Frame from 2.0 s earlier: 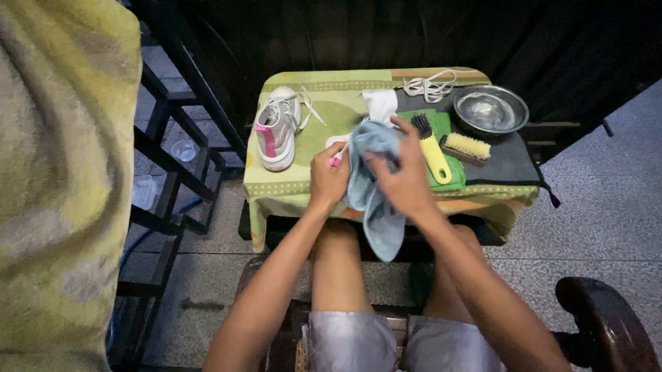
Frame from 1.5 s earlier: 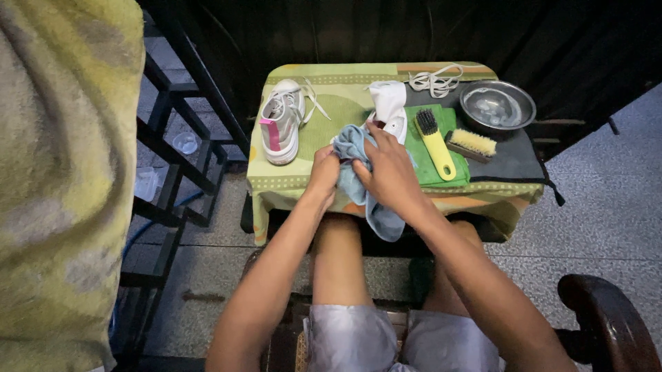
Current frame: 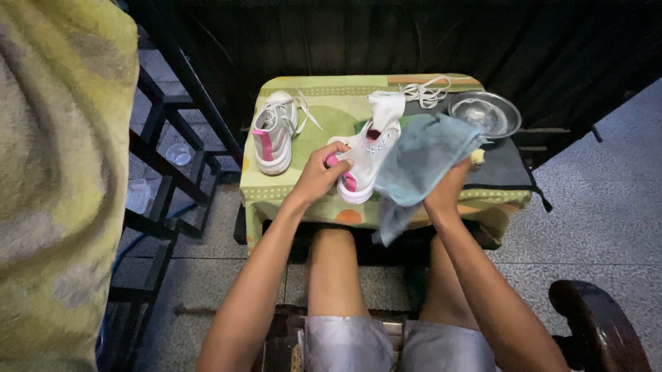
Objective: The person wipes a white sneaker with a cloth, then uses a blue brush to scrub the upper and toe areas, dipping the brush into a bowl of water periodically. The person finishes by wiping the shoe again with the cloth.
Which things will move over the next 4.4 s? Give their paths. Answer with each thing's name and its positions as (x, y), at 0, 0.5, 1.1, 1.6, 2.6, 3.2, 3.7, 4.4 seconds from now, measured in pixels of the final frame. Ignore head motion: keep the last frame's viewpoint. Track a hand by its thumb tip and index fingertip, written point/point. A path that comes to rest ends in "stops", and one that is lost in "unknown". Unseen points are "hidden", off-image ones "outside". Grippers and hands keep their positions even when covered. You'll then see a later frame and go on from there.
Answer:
white unlaced sneaker with pink heel: (370, 152) (354, 168) (353, 165) (352, 172) (350, 181) (366, 146) (368, 143) (363, 153)
light blue cloth: (424, 160) (367, 155) (397, 134) (372, 152) (375, 145) (359, 192) (369, 179) (385, 193)
left hand: (348, 170)/(352, 161) (356, 159)/(354, 157) (351, 159)/(353, 153) (356, 165)/(358, 164) (351, 160)/(360, 156) (341, 151)/(346, 159) (348, 157)/(350, 155) (349, 153)/(350, 156)
right hand: (413, 155)/(417, 133) (361, 129)/(369, 125) (378, 104)/(383, 112) (361, 118)/(368, 127) (385, 114)/(392, 103) (368, 208)/(356, 188) (358, 179)/(368, 157) (383, 162)/(382, 144)

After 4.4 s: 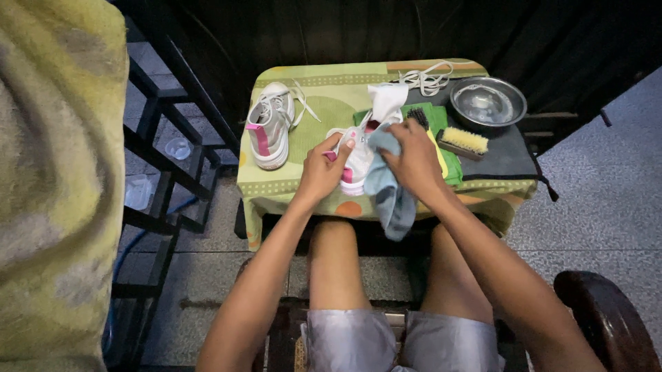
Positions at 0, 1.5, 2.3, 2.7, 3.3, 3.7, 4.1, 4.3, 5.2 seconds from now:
light blue cloth: (388, 186) (412, 203) (395, 196) (388, 189) (401, 194) (399, 184) (400, 182) (398, 186) (395, 190)
left hand: (349, 145)/(351, 149) (347, 142)/(352, 147) (361, 151)/(357, 141) (355, 153)/(359, 153) (362, 150)/(363, 157) (366, 153)/(365, 162) (363, 153)/(364, 164) (360, 151)/(362, 159) (361, 154)/(362, 164)
right hand: (384, 154)/(383, 135) (405, 167)/(405, 137) (398, 164)/(393, 136) (372, 171)/(368, 160) (382, 158)/(377, 144) (382, 153)/(380, 145) (376, 152)/(377, 144) (376, 163)/(373, 158) (373, 162)/(374, 156)

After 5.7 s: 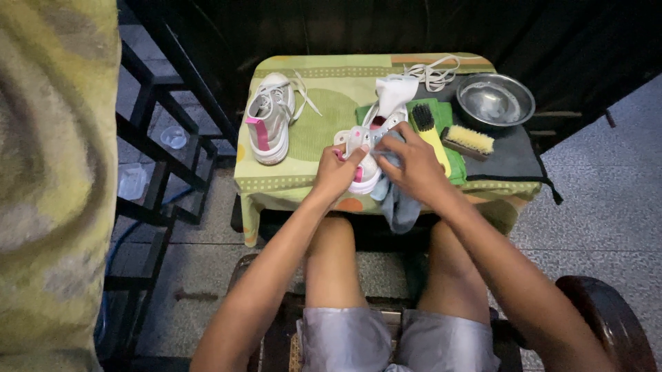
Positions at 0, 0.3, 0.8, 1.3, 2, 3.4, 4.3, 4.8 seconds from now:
light blue cloth: (395, 189) (395, 189) (395, 190) (393, 196) (395, 195) (400, 192) (401, 191) (411, 196)
right hand: (378, 158)/(378, 151) (378, 161)/(377, 155) (379, 155)/(378, 149) (377, 150)/(378, 143) (384, 148)/(379, 139) (377, 161)/(377, 153) (378, 161)/(377, 152) (386, 147)/(385, 140)

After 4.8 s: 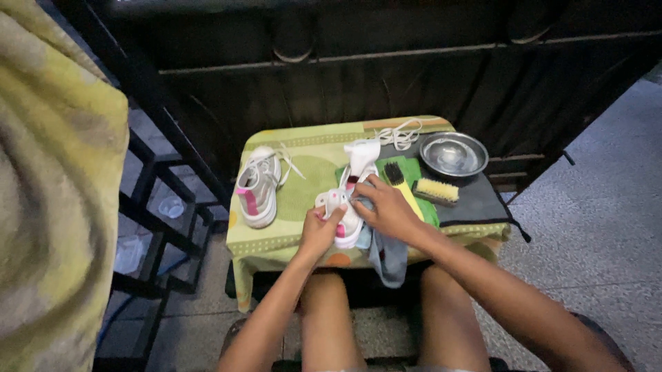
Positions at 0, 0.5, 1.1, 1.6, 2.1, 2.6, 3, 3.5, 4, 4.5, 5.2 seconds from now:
white unlaced sneaker with pink heel: (350, 198) (350, 196) (350, 194) (350, 198) (349, 196) (348, 196) (348, 196) (347, 196) (347, 196) (332, 178) (329, 167)
light blue cloth: (384, 246) (386, 247) (389, 239) (384, 240) (382, 240) (387, 238) (384, 237) (379, 242) (382, 243) (380, 218) (325, 171)
left hand: (344, 206)/(344, 216) (342, 208)/(343, 217) (343, 210)/(344, 223) (347, 207)/(348, 217) (346, 203)/(349, 216) (343, 206)/(346, 219) (345, 207)/(346, 220) (343, 206)/(343, 219) (341, 206)/(343, 216) (319, 193)/(323, 206) (323, 187)/(327, 209)
right hand: (356, 205)/(355, 199) (357, 208)/(358, 203) (355, 207)/(352, 201) (357, 204)/(357, 198) (356, 206)/(355, 200) (356, 211)/(356, 204) (356, 207)/(357, 202) (354, 204)/(353, 199) (354, 212)/(354, 205) (379, 158)/(386, 151) (382, 182)/(395, 169)

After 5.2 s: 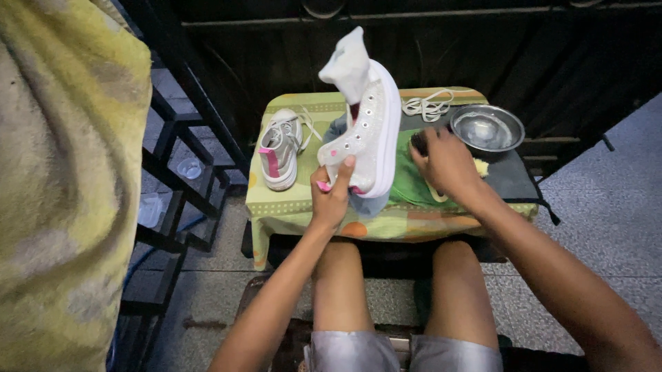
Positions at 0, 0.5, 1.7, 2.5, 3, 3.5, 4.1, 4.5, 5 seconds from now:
white unlaced sneaker with pink heel: (364, 129) (384, 161) (392, 163) (391, 170) (392, 162) (394, 168) (400, 168) stops
blue and yellow handled brush: (426, 157) (432, 158) (549, 84) (427, 160) (412, 175) (429, 161) (441, 152) (434, 159) (431, 158)
left hand: (355, 151)/(357, 174) (368, 171)/(365, 189) (377, 173)/(366, 190) (376, 178)/(372, 193) (383, 173)/(379, 191) (379, 175)/(374, 193) (392, 175)/(385, 198) stops
right hand: (412, 153)/(427, 141) (444, 175)/(439, 147) (549, 95)/(572, 70) (436, 167)/(431, 138) (415, 182)/(406, 165) (431, 173)/(423, 149) (442, 164)/(437, 140) (433, 169)/(428, 149) (429, 168)/(422, 144)

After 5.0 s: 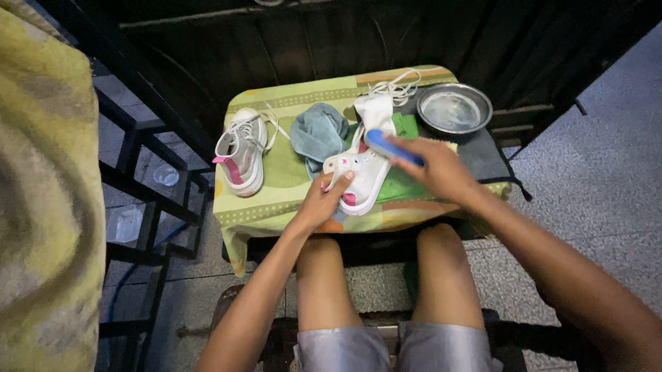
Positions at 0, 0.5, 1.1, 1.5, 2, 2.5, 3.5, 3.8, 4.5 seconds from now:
blue and yellow handled brush: (394, 149) (394, 151) (388, 171) (389, 168) (387, 169) (381, 184) (369, 207) (366, 216) (374, 198)
left hand: (356, 173)/(350, 197) (356, 172)/(349, 196) (344, 169)/(341, 190) (340, 167)/(344, 188) (342, 167)/(344, 187) (344, 168)/(352, 168) stops
right hand: (392, 159)/(383, 134) (392, 162)/(382, 136) (385, 181)/(372, 155) (391, 180)/(377, 158) (384, 185)/(372, 157) (382, 199)/(363, 169) (374, 220)/(363, 200) (371, 228)/(355, 213) (378, 211)/(363, 193)

